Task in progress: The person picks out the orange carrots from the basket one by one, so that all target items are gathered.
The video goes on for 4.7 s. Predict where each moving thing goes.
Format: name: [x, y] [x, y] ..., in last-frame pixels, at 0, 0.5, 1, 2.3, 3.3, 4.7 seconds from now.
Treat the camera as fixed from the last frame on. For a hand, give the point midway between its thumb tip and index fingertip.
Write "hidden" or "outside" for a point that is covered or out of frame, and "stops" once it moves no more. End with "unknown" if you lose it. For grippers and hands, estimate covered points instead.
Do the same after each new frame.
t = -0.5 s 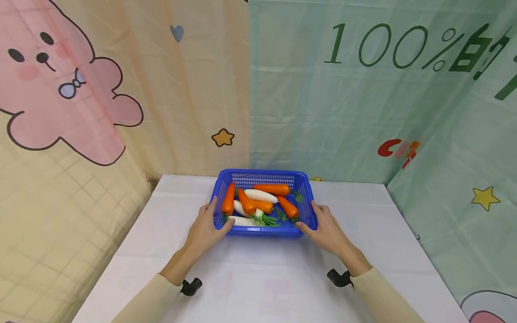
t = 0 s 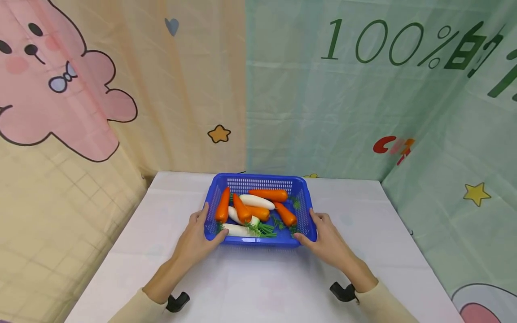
blue plastic basket: [259, 211] [257, 221] stops
orange carrot: [242, 209] [238, 220] [238, 222] [238, 221] [257, 206] [316, 197]
orange carrot: [270, 195] [269, 204] stops
orange carrot: [258, 213] [256, 222] [256, 224] hidden [251, 223] [251, 223]
orange carrot: [285, 214] [285, 225] [285, 227] hidden [285, 226] [285, 226]
left hand: [213, 217] [209, 230] [210, 229] [215, 217] stops
right hand: [302, 222] [300, 236] [297, 234] [230, 216] [250, 204] [321, 195]

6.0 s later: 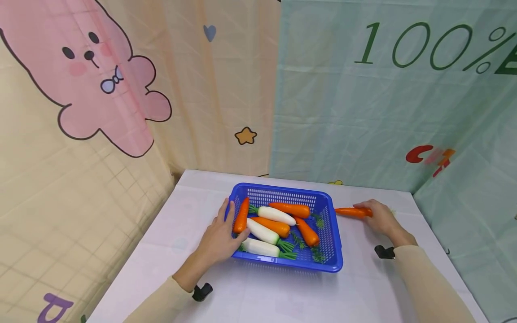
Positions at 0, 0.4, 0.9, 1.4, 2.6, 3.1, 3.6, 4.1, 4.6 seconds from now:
right hand: [360, 214] [361, 214] [356, 207] [331, 196] [289, 210] [285, 213] [284, 213] [284, 212] [285, 208]

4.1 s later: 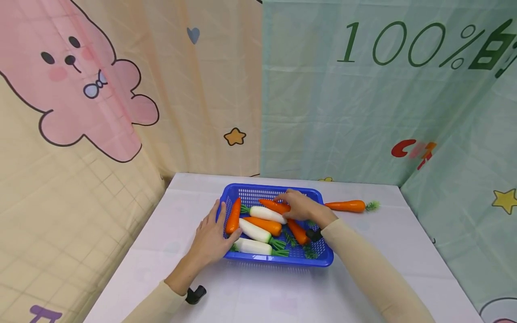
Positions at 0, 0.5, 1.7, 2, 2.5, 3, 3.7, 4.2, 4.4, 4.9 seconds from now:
orange carrot: [277, 206] [276, 202] [297, 191] [309, 193] [327, 196] [340, 200] [345, 209] [346, 214] stops
right hand: [276, 211] [277, 207] [300, 194] [313, 196] [329, 201] [344, 204] [350, 214] stops

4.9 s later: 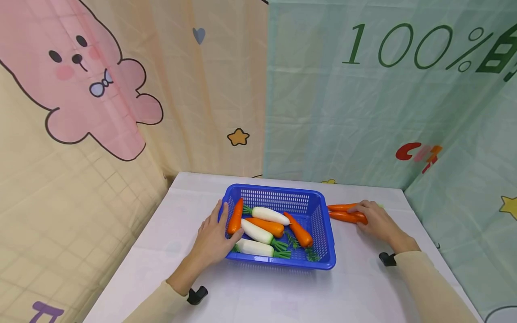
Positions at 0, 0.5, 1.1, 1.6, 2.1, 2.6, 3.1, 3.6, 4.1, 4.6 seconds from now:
right hand: [352, 219] [345, 213] [331, 208] [309, 214] [290, 221] [274, 230] [266, 233] [263, 230] [263, 231] [267, 229]

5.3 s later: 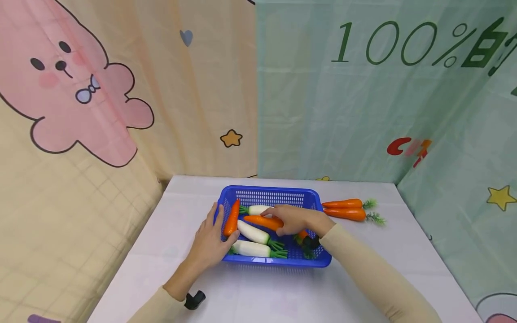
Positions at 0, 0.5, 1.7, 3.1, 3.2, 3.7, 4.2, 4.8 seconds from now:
orange carrot: [264, 222] [269, 218] [295, 197] [342, 205] [343, 206] [348, 218] [346, 223] [346, 224]
right hand: [267, 227] [271, 223] [298, 201] [346, 210] [348, 212] [355, 220] [353, 226] [355, 226]

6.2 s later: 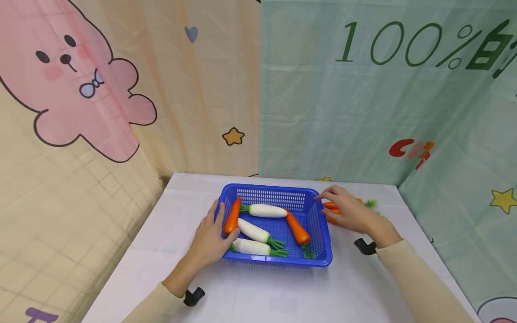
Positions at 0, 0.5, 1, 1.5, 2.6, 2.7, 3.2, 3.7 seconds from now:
orange carrot: [297, 229] [297, 229] [297, 229] [298, 230] [296, 228] [296, 227] [297, 221] [295, 213]
right hand: [319, 208] [297, 213] [283, 219] [283, 228] [286, 233] [286, 232] [287, 227] [286, 218]

